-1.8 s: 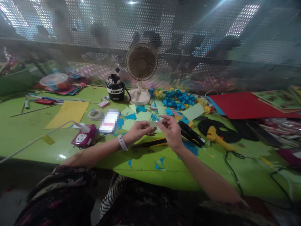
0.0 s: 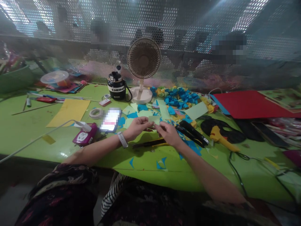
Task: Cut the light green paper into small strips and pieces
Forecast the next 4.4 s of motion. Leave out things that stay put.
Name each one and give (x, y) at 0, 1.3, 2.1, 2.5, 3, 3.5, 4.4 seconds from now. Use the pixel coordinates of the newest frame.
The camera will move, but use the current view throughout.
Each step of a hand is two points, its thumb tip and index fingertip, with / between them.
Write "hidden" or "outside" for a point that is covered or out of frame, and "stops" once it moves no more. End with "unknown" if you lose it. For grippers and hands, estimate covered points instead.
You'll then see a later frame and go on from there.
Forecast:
yellow and black utility knife: (153, 144) (153, 144) (152, 143) (154, 127) (163, 114) stops
folded light green paper: (154, 122) (157, 120) (149, 115) (144, 111) stops
left hand: (156, 123)/(151, 124) (152, 127)/(152, 119) (148, 114)/(143, 114) (144, 109)/(139, 110) stops
right hand: (153, 125)/(161, 132) (157, 123)/(164, 130) (154, 147)/(155, 142) (156, 132)/(157, 130) (168, 120)/(166, 114) stops

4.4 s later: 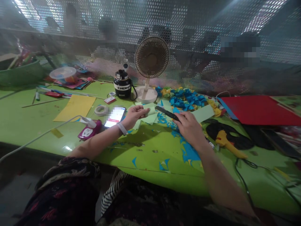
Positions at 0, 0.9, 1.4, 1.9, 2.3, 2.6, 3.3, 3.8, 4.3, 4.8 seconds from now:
yellow and black utility knife: (168, 114) (167, 116) (166, 120) (165, 121) (162, 123) (155, 133) (158, 135) (174, 136) stops
folded light green paper: (150, 110) (150, 112) (151, 114) (152, 115) (152, 115) (146, 109) (137, 124) (139, 126) (139, 127) (148, 121)
left hand: (150, 109)/(145, 110) (150, 110)/(145, 112) (153, 113)/(147, 113) (152, 113)/(147, 111) (153, 114)/(147, 112) (148, 108)/(142, 106) (133, 120)/(133, 117) (137, 120)/(137, 117) (142, 118)/(140, 116) (153, 119)/(149, 120)
right hand: (174, 121)/(172, 113) (174, 122)/(171, 115) (172, 123)/(167, 118) (170, 124)/(167, 119) (167, 126)/(163, 121) (161, 134)/(157, 131) (162, 133)/(159, 129) (166, 115)/(170, 115) (171, 112)/(171, 112) unknown

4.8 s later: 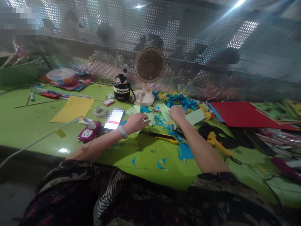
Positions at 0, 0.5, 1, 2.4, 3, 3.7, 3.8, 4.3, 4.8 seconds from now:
folded light green paper: (146, 122) (149, 125) (160, 131) (159, 130) (159, 128) (165, 128) (165, 125) (163, 118) (162, 117)
left hand: (151, 121)/(147, 122) (156, 121)/(152, 124) (158, 130)/(161, 132) (164, 136)/(160, 138) (164, 136)/(160, 140) (164, 137)/(160, 142) (164, 135)/(159, 139) (162, 130)/(156, 134) (160, 129)/(156, 133)

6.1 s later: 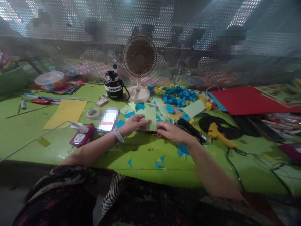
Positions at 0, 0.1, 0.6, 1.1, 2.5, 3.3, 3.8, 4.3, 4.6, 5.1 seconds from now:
yellow and black utility knife: (151, 132) (151, 132) (154, 131) (167, 114) (164, 119) (162, 121) (161, 123) (152, 138) stops
folded light green paper: (150, 119) (149, 115) (142, 108) (139, 105) (141, 107) (142, 108) (143, 110) (146, 113) (152, 119) (146, 116)
left hand: (151, 120)/(147, 118) (149, 117)/(146, 117) (142, 109)/(140, 109) (140, 107)/(137, 106) (141, 109)/(140, 109) (142, 110)/(141, 110) (144, 111)/(142, 111) (147, 115)/(143, 113) (153, 124)/(148, 123) (148, 114)/(142, 119)
right hand: (156, 131)/(157, 132) (155, 134)/(157, 130) (161, 137)/(160, 135) (174, 120)/(172, 114) (173, 124)/(168, 118) (169, 126)/(164, 120) (166, 127)/(161, 121) (161, 139)/(157, 137) (155, 123)/(161, 128) (158, 126)/(156, 120)

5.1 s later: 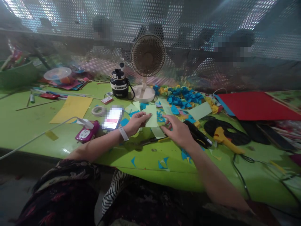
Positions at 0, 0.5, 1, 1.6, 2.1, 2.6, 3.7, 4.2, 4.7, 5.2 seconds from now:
folded light green paper: (151, 116) (157, 120) (158, 123) (159, 123) (159, 124) (159, 125) (164, 116) (164, 116) (160, 122) (151, 109)
left hand: (153, 114)/(147, 118) (155, 117)/(153, 120) (159, 124)/(159, 124) (159, 123)/(158, 126) (160, 124)/(159, 126) (162, 132)/(158, 134) (156, 123)/(155, 125) (156, 124)/(155, 126) (159, 124)/(153, 126) (151, 111)/(147, 113)
right hand: (162, 127)/(161, 121) (160, 124)/(161, 128) (162, 121)/(165, 125) (162, 121)/(165, 125) (161, 121)/(165, 124) (161, 122)/(166, 125) (166, 119)/(171, 126) (165, 120)/(170, 126) (157, 128)/(163, 132) (171, 137)/(166, 132)

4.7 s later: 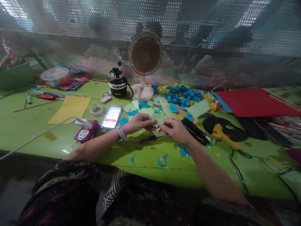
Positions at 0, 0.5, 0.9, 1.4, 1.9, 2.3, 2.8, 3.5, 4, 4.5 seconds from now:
yellow and black utility knife: (157, 137) (158, 137) (158, 141) (168, 130) (178, 109) (178, 110) (178, 110) (176, 114) (173, 116) (171, 117)
folded light green paper: (159, 121) (150, 107) (148, 106) (146, 106) (146, 106) (147, 107) (147, 107) (149, 109) (149, 113) (149, 112)
left hand: (158, 122)/(152, 124) (150, 110)/(146, 112) (149, 108)/(145, 111) (148, 106)/(145, 110) (148, 107)/(145, 111) (149, 107)/(145, 112) (149, 108)/(145, 112) (151, 110)/(145, 115) stops
right hand: (156, 126)/(162, 131) (170, 135)/(165, 130) (171, 140)/(169, 137) (176, 133)/(168, 129) (186, 115)/(186, 110) (185, 116)/(184, 110) (185, 115)/(183, 110) (182, 118)/(179, 111) (179, 120)/(176, 114) (178, 121)/(175, 114)

